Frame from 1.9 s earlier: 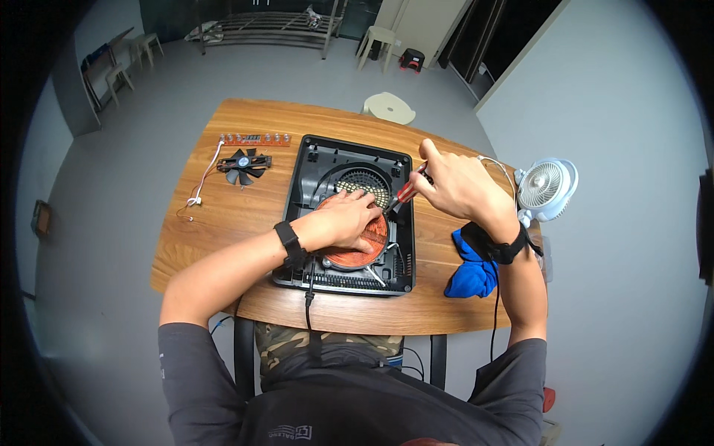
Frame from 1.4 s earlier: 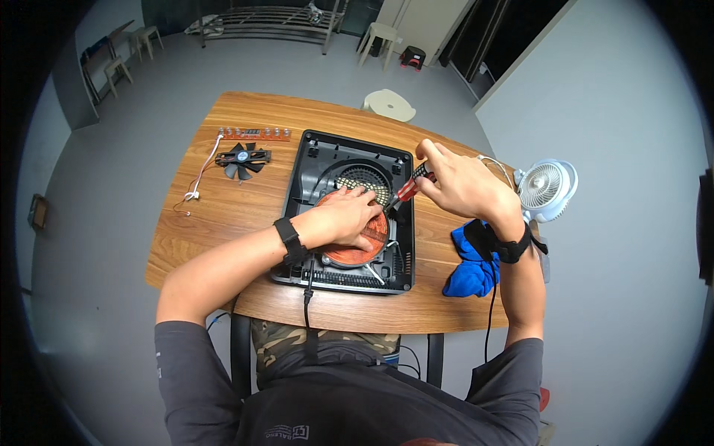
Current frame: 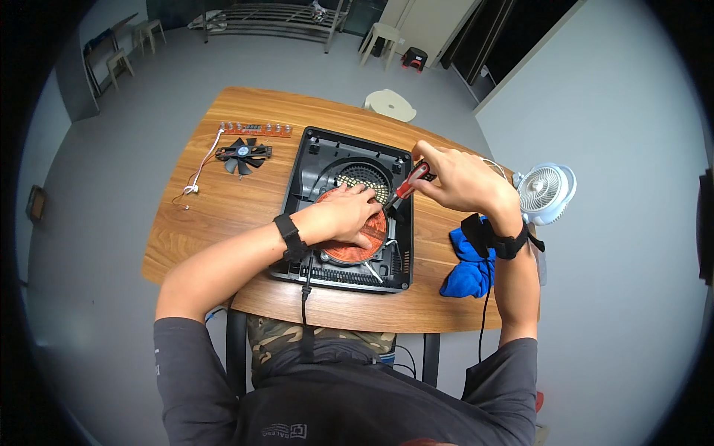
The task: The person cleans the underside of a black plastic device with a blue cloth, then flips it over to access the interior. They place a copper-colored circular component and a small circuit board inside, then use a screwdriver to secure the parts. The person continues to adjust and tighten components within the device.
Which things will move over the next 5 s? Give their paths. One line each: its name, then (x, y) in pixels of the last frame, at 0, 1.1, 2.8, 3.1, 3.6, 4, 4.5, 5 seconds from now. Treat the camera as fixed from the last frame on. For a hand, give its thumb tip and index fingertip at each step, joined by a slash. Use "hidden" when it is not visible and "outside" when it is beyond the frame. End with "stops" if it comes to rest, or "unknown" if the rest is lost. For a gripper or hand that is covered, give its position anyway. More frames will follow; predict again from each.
red-handled screwdriver: (404, 190) (407, 192) (461, 200) (452, 201) (437, 208) (427, 218) (429, 224) (429, 224)
black cooling fan with bracket: (243, 153) (243, 153) (243, 153) (243, 153) (247, 153) (248, 152) (252, 143) (344, 127)
blue cloth: (467, 266) (467, 266) (467, 266) (467, 266) (467, 266) (467, 266) (509, 266) (506, 265)
left hand: (366, 246)/(377, 207) (366, 246)/(376, 207) (369, 222)/(377, 192) (326, 202)/(328, 181) (237, 159)/(241, 147) (238, 159)/(246, 145) (242, 147)/(248, 130) (318, 133)/(329, 108)
right hand: (413, 179)/(425, 162) (410, 182)/(422, 167) (470, 201)/(478, 198) (461, 201)/(468, 200) (438, 216)/(449, 217) (423, 238)/(436, 233) (458, 233)/(460, 230) (496, 217)/(501, 212)

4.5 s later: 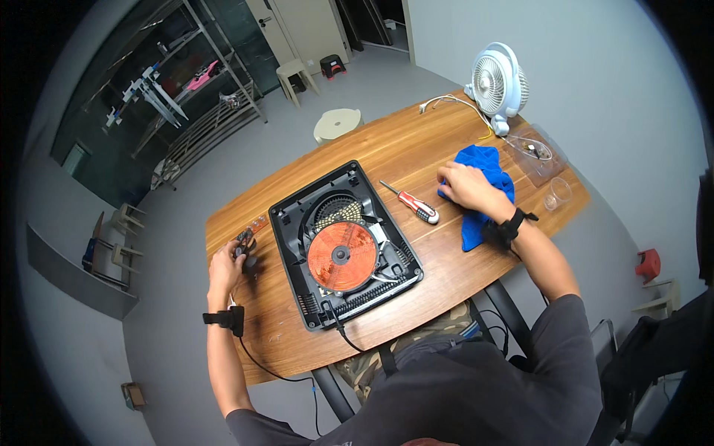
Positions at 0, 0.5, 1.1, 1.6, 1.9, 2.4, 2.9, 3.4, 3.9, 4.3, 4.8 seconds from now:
black cooling fan with bracket: (242, 251) (260, 209) (347, 191) (337, 196) (338, 197) (340, 204) (333, 208) (348, 217) (350, 223) stops
blue cloth: (484, 190) (472, 196) (422, 202) (369, 212) (375, 218) (375, 222) (374, 213) (394, 223) (390, 226) (379, 231) (319, 204)
left hand: (241, 257)/(236, 243) (260, 219)/(253, 198) (346, 203)/(341, 178) (345, 202)/(327, 183) (350, 206)/(333, 186) (351, 211)/(333, 190) (333, 223)/(330, 197) (338, 229)/(347, 206) (334, 235)/(350, 211) (336, 236)/(351, 211) (346, 239)/(349, 213)
right hand: (444, 187)/(444, 182) (460, 147)/(461, 139) (388, 159)/(387, 147) (359, 164)/(352, 155) (359, 188)/(352, 165) (361, 195)/(355, 189) (372, 163)/(366, 170) (361, 205)/(356, 205) (349, 202)/(343, 200) (343, 198)/(345, 200) (356, 169)/(333, 201)

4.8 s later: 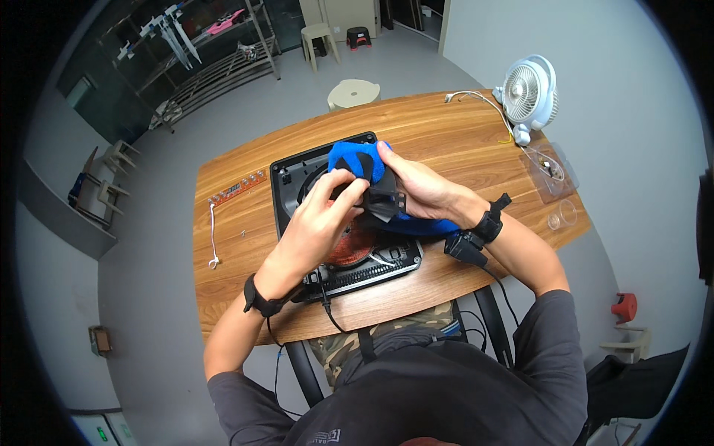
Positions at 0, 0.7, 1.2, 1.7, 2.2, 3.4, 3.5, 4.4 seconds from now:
black cooling fan with bracket: (368, 194) (328, 178) (327, 167) (345, 181) (336, 174) (353, 197) (348, 198) (318, 177)
blue cloth: (368, 164) (391, 193) (373, 201) (396, 208) (396, 195) (406, 206) (405, 196) (456, 189)
left hand: (355, 211)/(366, 184) (326, 191)/(321, 162) (342, 172)/(314, 156) (340, 183)/(327, 164) (333, 178)/(316, 172) (342, 191)/(342, 164) (335, 193)/(335, 173) (307, 167)/(308, 158)
right hand: (381, 140)/(349, 169) (400, 129)/(363, 146) (354, 150)/(334, 144) (356, 157)/(344, 149) (378, 134)/(366, 131) (375, 144)/(362, 129) (401, 125)/(386, 111) (446, 146)/(436, 129)

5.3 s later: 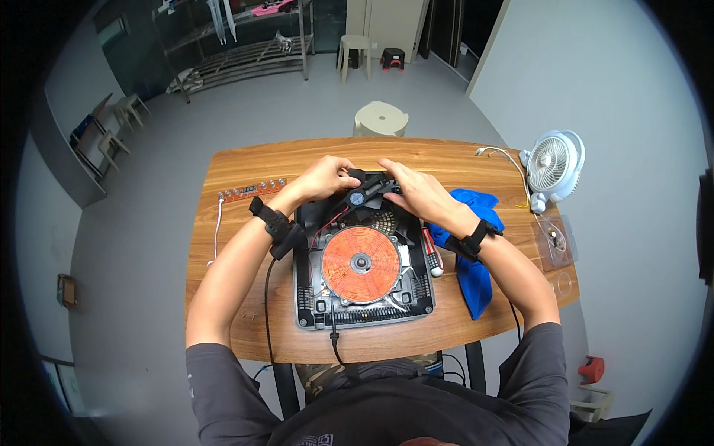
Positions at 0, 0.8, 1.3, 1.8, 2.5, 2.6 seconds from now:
black cooling fan with bracket: (357, 197) (367, 207) (366, 212) stops
left hand: (358, 182)/(354, 182) (356, 193)/(357, 182) (328, 228)/(330, 210) stops
right hand: (388, 195)/(384, 166) (395, 212)/(393, 195) (394, 217)/(393, 202) stops

